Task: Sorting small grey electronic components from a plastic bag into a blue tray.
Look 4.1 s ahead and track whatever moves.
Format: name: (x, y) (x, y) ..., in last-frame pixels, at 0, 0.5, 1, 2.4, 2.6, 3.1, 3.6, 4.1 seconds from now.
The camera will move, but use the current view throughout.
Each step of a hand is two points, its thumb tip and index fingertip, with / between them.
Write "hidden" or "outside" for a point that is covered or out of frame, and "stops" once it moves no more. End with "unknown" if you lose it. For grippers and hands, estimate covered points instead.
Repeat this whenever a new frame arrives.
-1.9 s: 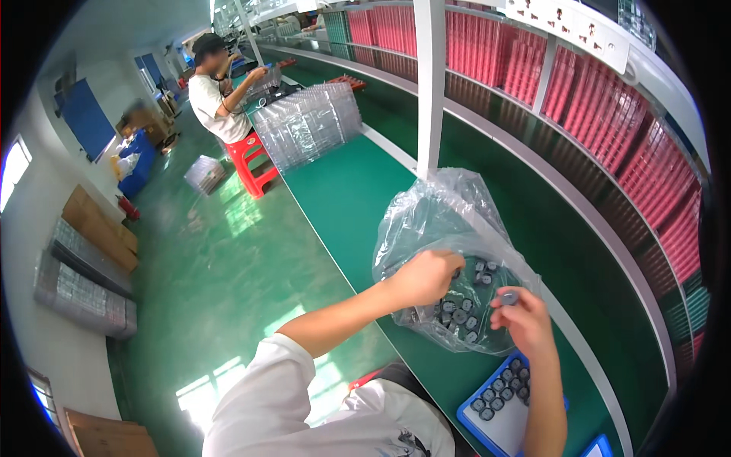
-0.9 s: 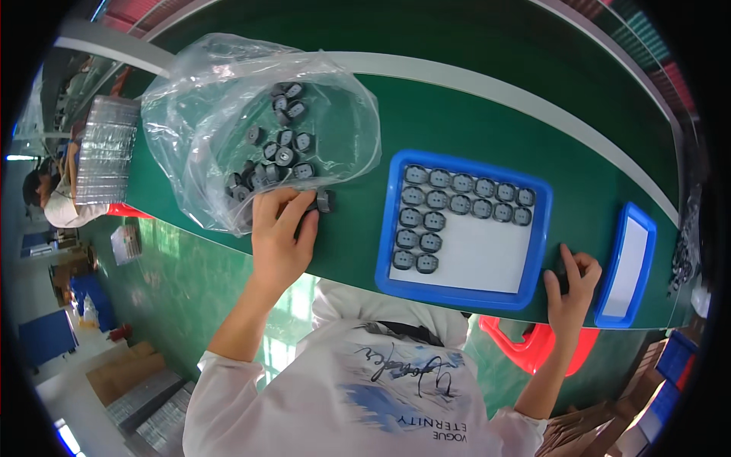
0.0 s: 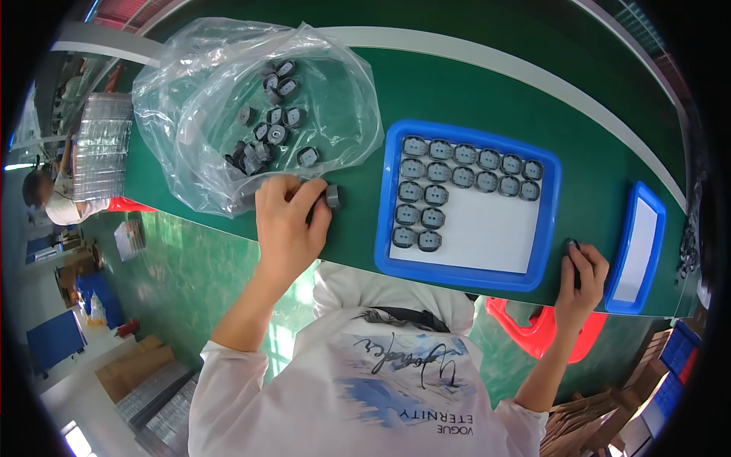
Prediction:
small grey component: (571, 246) (573, 245) (532, 236) (487, 202) stops
small grey component: hidden (303, 215) (379, 208) (463, 198) stops
small grey component: (333, 195) (364, 231) (364, 231) (364, 231) (405, 233) (502, 239) (498, 239) (483, 232)
small grey component: (307, 157) (307, 157) (307, 157) (307, 157) (313, 151) (300, 149) (308, 141) (445, 228)
left hand: (320, 198)/(322, 187) (304, 227)/(302, 199) (367, 227)/(381, 218) (282, 198)/(280, 187) (305, 151)/(304, 139) (287, 143)/(290, 131) (297, 156)/(301, 139) (412, 245)/(426, 234)
right hand: (570, 259)/(572, 248) (571, 259)/(575, 251) (539, 253)/(544, 245) (393, 250)/(383, 230) (367, 244)/(362, 231) (515, 254)/(514, 240) (508, 256)/(506, 245) (494, 250)/(492, 239)

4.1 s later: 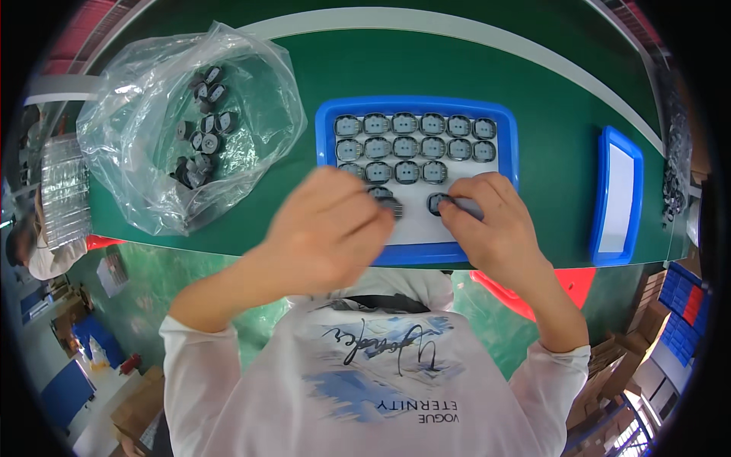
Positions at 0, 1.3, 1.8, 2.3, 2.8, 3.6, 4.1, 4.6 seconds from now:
small grey component: (391, 209) hidden hidden hidden (406, 197) stops
small grey component: hidden hidden hidden hidden (300, 201) (409, 222) stops
small grey component: hidden hidden (515, 110) (537, 163) (549, 202) (433, 222) stops
small grey component: hidden hidden hidden (255, 135) (255, 135) (255, 135) (343, 101) (467, 78)
left hand: (362, 232)/(372, 218) (232, 145)/(221, 149) (218, 145)/(211, 150) (318, 208)/(299, 211) (297, 222)/(293, 208) (394, 245)/(400, 232) (190, 133)/(184, 116) (196, 121)/(200, 101)
right hand: (455, 222)/(451, 210) (266, 129)/(247, 113) (524, 128)/(514, 103) (546, 210)/(547, 201) (549, 216)/(551, 203) (449, 243)/(445, 234) (288, 157)/(274, 149) (482, 113)/(477, 71)

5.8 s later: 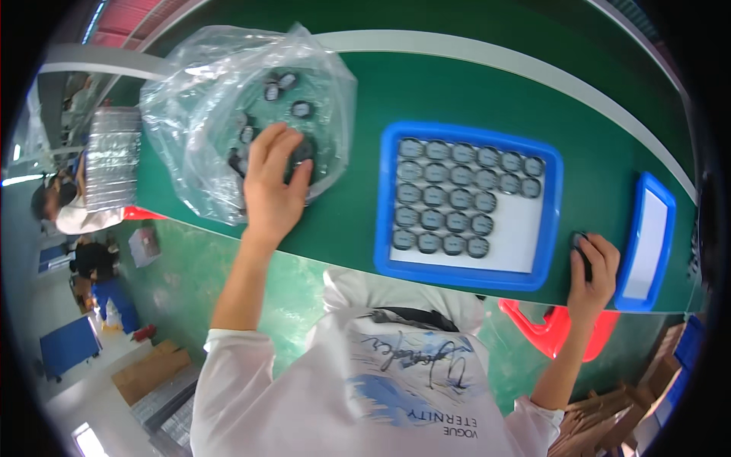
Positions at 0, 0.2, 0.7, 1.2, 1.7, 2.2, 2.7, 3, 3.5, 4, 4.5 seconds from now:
small grey component: (579, 240) (579, 238) (579, 238) (535, 223) (522, 204) stops
small grey component: (304, 150) (293, 166) (302, 166) (506, 219) (506, 201) stops
small grey component: (300, 109) (300, 109) (300, 109) (300, 109) (300, 109) (300, 109) (341, 104) (578, 191) (569, 244) (519, 239) (515, 224)
small grey component: hidden hidden hidden hidden hidden hidden hidden (266, 113) (359, 215) (505, 234) (499, 221)
left hand: (302, 164)/(300, 138) (297, 171)/(296, 150) (302, 183)/(305, 170) (480, 237)/(494, 226) (487, 218)/(499, 210) (273, 112)/(270, 102) (285, 111)/(280, 103) (265, 117)/(261, 96) (354, 228)/(360, 218) (486, 254)/(498, 246) (486, 244)/(497, 231)
right hand: (579, 254)/(583, 243) (578, 253)/(583, 241) (579, 252)/(582, 241) (541, 242)/(544, 237) (530, 225)/(529, 218) (376, 181)/(365, 164) (346, 132)/(334, 106) (575, 213)/(579, 179) (570, 259)/(574, 249) (528, 259)/(530, 253) (526, 247)/(525, 236)

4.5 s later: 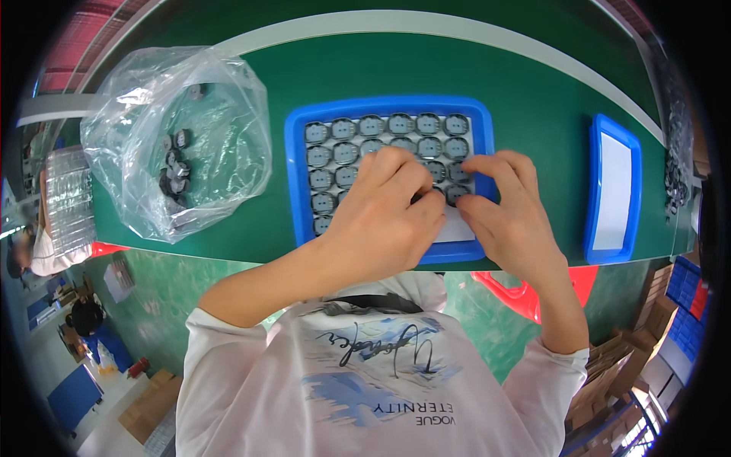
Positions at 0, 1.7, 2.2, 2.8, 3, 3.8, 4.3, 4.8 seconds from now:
clear plastic bag: (176, 141) (176, 141) (176, 141) (176, 141) (176, 141) (176, 141) (176, 141) (171, 119)
blue tray with white liner: (389, 181) (389, 181) (389, 181) (375, 184) (384, 182) outside outside outside
blue tray with white liner: (613, 190) (613, 190) (613, 190) (613, 190) (613, 190) (613, 195) (441, 168) (416, 174)
small grey component: (435, 195) hidden (418, 198) (418, 198) (418, 198) hidden hidden hidden
small grey component: hidden (513, 223) (448, 228) (444, 221) (444, 221) hidden hidden hidden
left hand: (426, 221)/(434, 206) (414, 238)/(432, 227) (396, 242)/(412, 222) (275, 217)/(268, 180) (295, 197)/(298, 181) outside outside (97, 116)/(109, 120)
right hand: (474, 218)/(471, 207) (519, 233)/(528, 224) (461, 241)/(465, 240) (517, 221)/(519, 194) (647, 201)/(656, 193) (639, 213)/(643, 200) (494, 136)/(481, 105) (220, 169)/(195, 144)

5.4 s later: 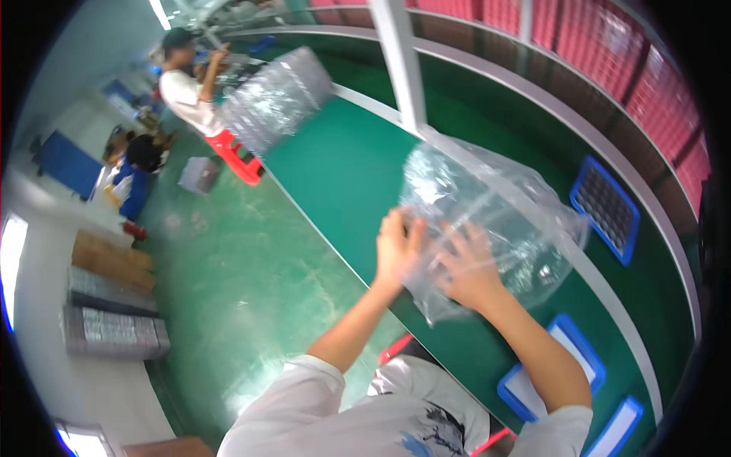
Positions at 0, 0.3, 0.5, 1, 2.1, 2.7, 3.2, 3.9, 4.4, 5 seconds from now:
clear plastic bag: (485, 226) (480, 223) (476, 224) (471, 236) (479, 244) stops
handful of grey components: hidden (454, 281) (463, 274) (491, 250) (554, 386) stops
small grey component: hidden hidden hidden hidden (452, 223) (545, 336) (546, 327) (554, 325) stops
small grey component: hidden hidden hidden hidden (574, 372) (566, 363) (561, 340) (563, 334) stops
small grey component: hidden hidden hidden hidden hidden hidden (493, 247) (496, 248) (470, 242) (490, 277)
left hand: (418, 222)/(406, 213) (411, 221)/(404, 214) (412, 220)/(405, 214) (399, 214)/(393, 207) (451, 237)/(463, 217) (529, 342)/(547, 334) (536, 331)/(546, 323) (492, 259)/(502, 247) (463, 247)/(478, 233) (477, 286)/(486, 276)
right hand: (437, 278)/(433, 249) (450, 279)/(442, 248) (434, 266)/(431, 234) (483, 252)/(472, 230) (563, 383)/(568, 369) (550, 362)/(561, 358) (550, 352)/(560, 338) (551, 383)/(561, 368) (549, 368)/(555, 357) (545, 369)/(547, 360)

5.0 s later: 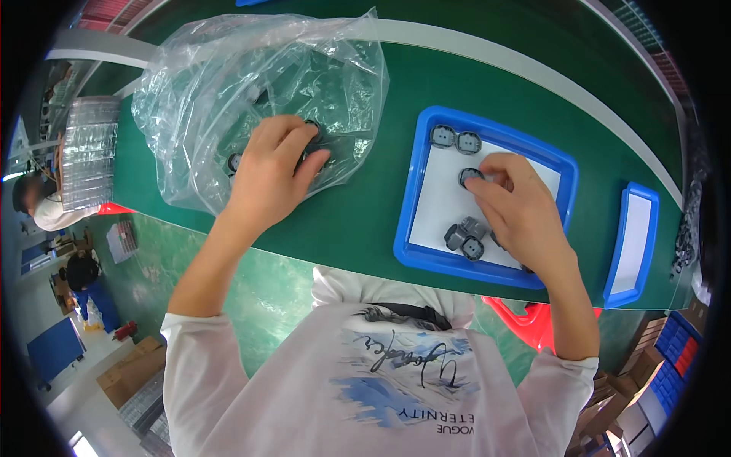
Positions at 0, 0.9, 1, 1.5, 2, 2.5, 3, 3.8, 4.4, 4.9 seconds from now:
small grey component: (313, 133) (443, 158) stops
small grey component: (471, 178) (464, 166) stops
small grey component: (259, 97) (259, 97) (259, 97) (257, 93) (391, 193) (434, 206) (432, 189) (435, 181) stops
small grey component: hidden hidden hidden hidden hidden hidden (466, 211) (458, 187) stops
small grey component: hidden (269, 155) (269, 155) (269, 155) (269, 155) (269, 155) (269, 155) (269, 155) (268, 163) (294, 165)
small grey component: (472, 248) (472, 248) (472, 248) (472, 248) (472, 248) (472, 248) (472, 248) (472, 248) (472, 248) (458, 229)
left hand: (311, 152)/(310, 134) (422, 177)/(435, 170) (421, 176)/(434, 169) (270, 107)/(272, 88) (377, 203)/(378, 178) (414, 221)/(427, 205) (421, 212)/(431, 197) (417, 198)/(429, 190) (271, 172)/(271, 143) (299, 169)/(291, 160)
right hand: (484, 198)/(476, 186) (472, 187)/(468, 174) (473, 191)/(471, 172) (485, 232)/(493, 216) (471, 240)/(492, 224) (481, 218)/(512, 214) (467, 231)/(481, 214) (472, 212)/(473, 194) (482, 243)/(494, 230) (463, 248)/(470, 233)

